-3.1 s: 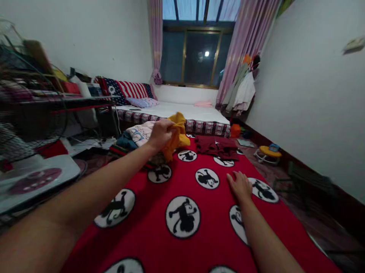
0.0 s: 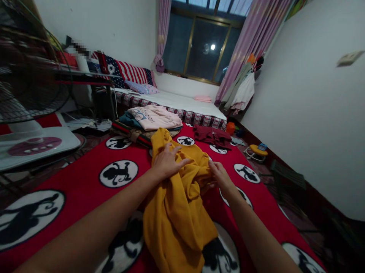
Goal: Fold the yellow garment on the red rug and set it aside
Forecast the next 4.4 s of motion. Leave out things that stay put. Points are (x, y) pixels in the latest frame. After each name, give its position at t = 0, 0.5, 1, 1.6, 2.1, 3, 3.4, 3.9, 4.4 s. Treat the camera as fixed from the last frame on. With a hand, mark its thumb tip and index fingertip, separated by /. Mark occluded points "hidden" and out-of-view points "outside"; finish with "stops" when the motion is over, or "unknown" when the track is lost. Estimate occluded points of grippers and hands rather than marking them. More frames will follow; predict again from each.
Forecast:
yellow long-sleeved top: (178, 193) (172, 192) (192, 154) (187, 157) (180, 157) (190, 178) (185, 195) (182, 192) (189, 188)
left hand: (185, 160)/(181, 150) (149, 161)/(156, 148) (154, 131)/(161, 120) (161, 170)/(175, 170) (120, 155)/(121, 159) (139, 204)/(156, 208) (172, 160)/(174, 160) (178, 148)/(175, 141) (185, 135)/(183, 123)
right hand: (206, 162)/(207, 164) (194, 179)/(195, 171) (241, 138)/(248, 123) (198, 185)/(190, 174) (234, 180)/(227, 177) unknown

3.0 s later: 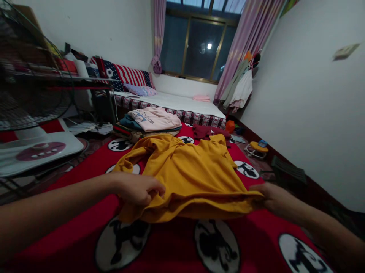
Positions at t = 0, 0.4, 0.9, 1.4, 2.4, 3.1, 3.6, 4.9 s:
yellow long-sleeved top: (189, 176) (186, 192) (183, 190) (190, 186) (197, 186) (192, 182) (189, 179) (187, 184)
left hand: (142, 201)/(158, 205) (172, 159)/(174, 159) (178, 148)/(175, 141) (184, 135)/(182, 123) (189, 167)/(188, 157) (188, 160)/(187, 159) (174, 146)/(178, 147) (173, 171)/(176, 161)

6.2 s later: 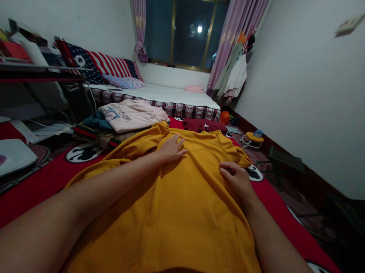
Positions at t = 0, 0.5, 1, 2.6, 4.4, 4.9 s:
yellow long-sleeved top: (185, 193) (187, 194) (187, 194) (181, 185) (179, 197) (185, 185)
left hand: (186, 151)/(183, 140) (181, 172)/(180, 157) (181, 172)/(180, 157) (182, 173)/(184, 159) outside/(98, 259) unknown
right hand: (221, 168)/(220, 166) (227, 171)/(227, 172) (227, 170)/(227, 172) (208, 132)/(211, 132) (271, 268)/(241, 235) (286, 246)/(263, 224)

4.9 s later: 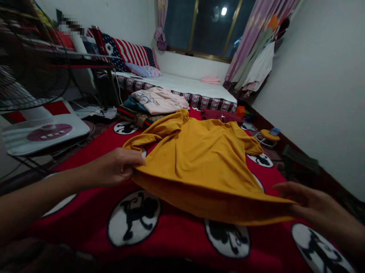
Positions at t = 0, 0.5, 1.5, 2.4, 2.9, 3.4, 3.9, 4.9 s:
yellow long-sleeved top: (202, 163) (202, 164) (200, 165) (202, 171) (216, 169) (211, 171) (211, 174) (212, 171)

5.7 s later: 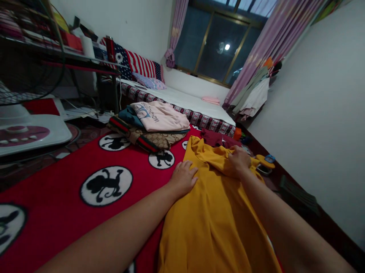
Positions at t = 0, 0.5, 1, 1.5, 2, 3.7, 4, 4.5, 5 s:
yellow long-sleeved top: (211, 201) (212, 194) (208, 192) (212, 206) (215, 218) (213, 207) stops
left hand: (197, 177)/(197, 170) (197, 178)/(198, 170) (197, 178)/(199, 169) (199, 179)/(201, 168) (194, 170)/(198, 167) (206, 191)/(205, 174) (206, 190)/(205, 174) (206, 190)/(205, 174) (202, 173)/(197, 158)
right hand: (231, 154)/(230, 149) (206, 147)/(205, 148) (195, 144)/(195, 144) (205, 154)/(202, 150) (204, 222)/(189, 216) (252, 163)/(253, 167) unknown

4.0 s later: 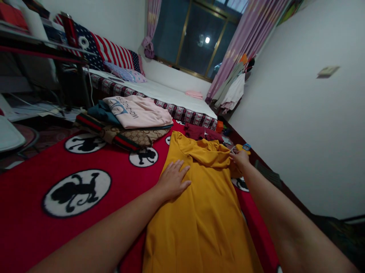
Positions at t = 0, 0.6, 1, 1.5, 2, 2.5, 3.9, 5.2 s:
yellow long-sleeved top: (198, 197) (199, 198) (199, 197) (190, 196) (190, 196) (188, 194) stops
left hand: (190, 182)/(189, 167) (190, 181)/(189, 167) (185, 166)/(181, 152) (177, 163)/(176, 149) (178, 163)/(184, 153) (185, 153)/(187, 155) (199, 152)/(201, 148) (190, 157)/(192, 151)

